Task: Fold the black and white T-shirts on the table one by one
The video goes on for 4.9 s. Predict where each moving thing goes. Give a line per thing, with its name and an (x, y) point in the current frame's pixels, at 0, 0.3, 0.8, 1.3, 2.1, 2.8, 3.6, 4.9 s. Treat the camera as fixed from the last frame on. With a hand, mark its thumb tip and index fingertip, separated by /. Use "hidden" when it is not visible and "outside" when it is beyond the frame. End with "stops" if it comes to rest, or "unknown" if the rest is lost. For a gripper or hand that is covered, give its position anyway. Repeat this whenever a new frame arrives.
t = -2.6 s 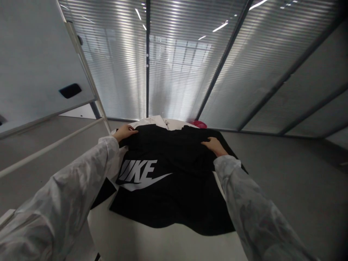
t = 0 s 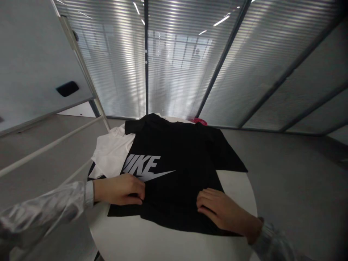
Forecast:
black Nike T-shirt: (173, 170) (172, 180) (169, 181) (172, 180) (171, 180) (171, 179) (164, 182) (174, 185)
left hand: (142, 203)/(143, 204) (139, 210)/(143, 206) (136, 127)/(131, 129) (134, 128)/(131, 128) (133, 127)/(127, 124) (159, 116)/(156, 117) (138, 162)/(135, 159) (155, 256)/(164, 241)
right hand: (199, 208)/(198, 211) (198, 201)/(200, 200) unknown

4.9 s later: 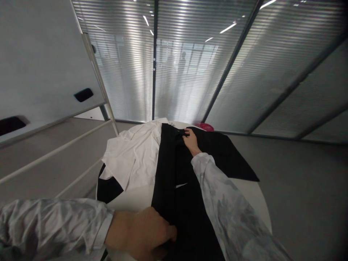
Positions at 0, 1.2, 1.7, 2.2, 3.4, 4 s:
black Nike T-shirt: (182, 192) (187, 188) (188, 188) (182, 189) (186, 189) (182, 189)
left hand: outside/(173, 249) (163, 145)/(158, 143) (172, 155)/(172, 145) (172, 144)/(171, 144) unknown
right hand: (184, 137)/(184, 130) (207, 140)/(215, 136) (217, 141)/(221, 132) (185, 142)/(181, 131) (201, 168)/(201, 164) (193, 186)/(197, 190)

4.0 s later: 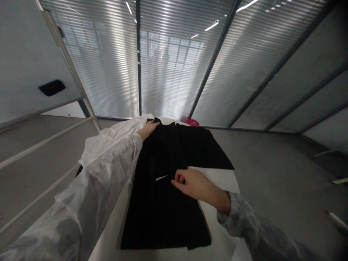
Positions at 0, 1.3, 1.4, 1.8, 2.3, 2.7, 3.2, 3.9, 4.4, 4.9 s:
left hand: (161, 124)/(159, 124) (154, 126)/(153, 122) (154, 127)/(152, 121) (156, 164)/(155, 150) (156, 189)/(160, 166) (155, 191)/(160, 173) (154, 210)/(163, 185) (155, 219)/(165, 187) (152, 226)/(163, 190) outside/(138, 223)
right hand: (173, 179)/(177, 182) (170, 130)/(172, 123) (168, 140)/(168, 131) (166, 173)/(167, 158) (170, 177)/(164, 165) (171, 177)/(164, 167) (169, 183)/(165, 169) (168, 188)/(164, 171) (172, 193)/(166, 178) (189, 259)/(177, 213)

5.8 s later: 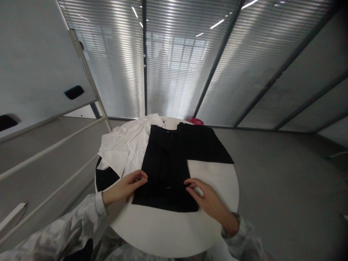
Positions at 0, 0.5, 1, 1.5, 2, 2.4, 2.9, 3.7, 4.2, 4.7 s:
black Nike T-shirt: (166, 170) (166, 169) (165, 175) (166, 152) (168, 149) (168, 150) (166, 151) (165, 150) (165, 150) (167, 166)
left hand: (148, 184)/(148, 181) (147, 182)/(152, 181) (148, 185)/(151, 187) (156, 130)/(154, 132) (154, 129)/(153, 129) (156, 137)/(154, 131) (158, 153)/(154, 143) (150, 148)/(149, 145) (152, 153)/(149, 148) (147, 177)/(146, 173)
right hand: (188, 191)/(184, 184) (187, 197)/(184, 194) (187, 192)/(183, 188) (184, 135)/(185, 132) (187, 136)/(186, 132) (182, 140)/(182, 135) (175, 156)/(180, 145) (179, 154)/(180, 147) (182, 159)/(182, 153) (188, 184)/(184, 173)

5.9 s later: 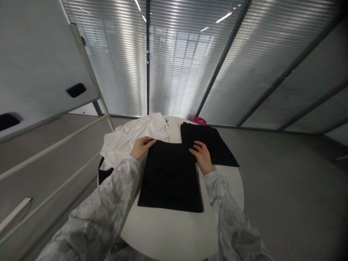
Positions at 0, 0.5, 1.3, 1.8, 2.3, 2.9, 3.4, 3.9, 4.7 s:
black Nike T-shirt: (171, 175) (170, 175) (172, 175) (174, 172) (174, 172) (178, 171) (204, 138) (203, 144) (206, 144)
left hand: (156, 140)/(155, 142) (157, 148)/(152, 145) (159, 149)/(153, 144) (160, 148)/(160, 145) (159, 145)/(158, 143) (164, 149)/(163, 146) (187, 125)/(181, 125) (191, 151)/(187, 150) (191, 156)/(189, 153)
right hand: (190, 149)/(195, 142) (186, 154)/(189, 147) (185, 155)/(190, 147) (189, 154)/(196, 143) (192, 152)/(195, 145) (192, 157)/(194, 158) (219, 126)/(222, 126) (218, 146)/(222, 143) (198, 151)/(198, 141)

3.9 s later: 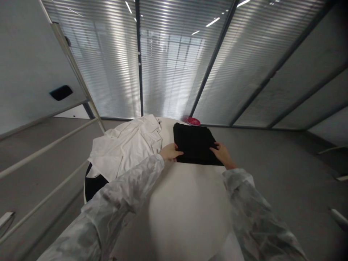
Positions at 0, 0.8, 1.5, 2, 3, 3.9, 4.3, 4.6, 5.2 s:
white T-shirt: (126, 146) (126, 146) (126, 146) (126, 146) (119, 142) (124, 145) (130, 147) (129, 148) (131, 151)
left hand: (184, 153)/(180, 152) (184, 158)/(181, 155) (183, 162)/(187, 156) (186, 172)/(185, 159) (144, 149)/(145, 151) (156, 158)/(156, 159) (144, 153)/(140, 149) (140, 151)/(141, 152) (150, 162)/(152, 164)
right hand: (210, 146)/(214, 143) (191, 152)/(190, 142) (195, 149)/(196, 142) (199, 155)/(206, 147) (157, 166)/(157, 160) (167, 157)/(165, 153) (161, 161)/(159, 161) (160, 165)/(159, 166) (165, 162)/(164, 165)

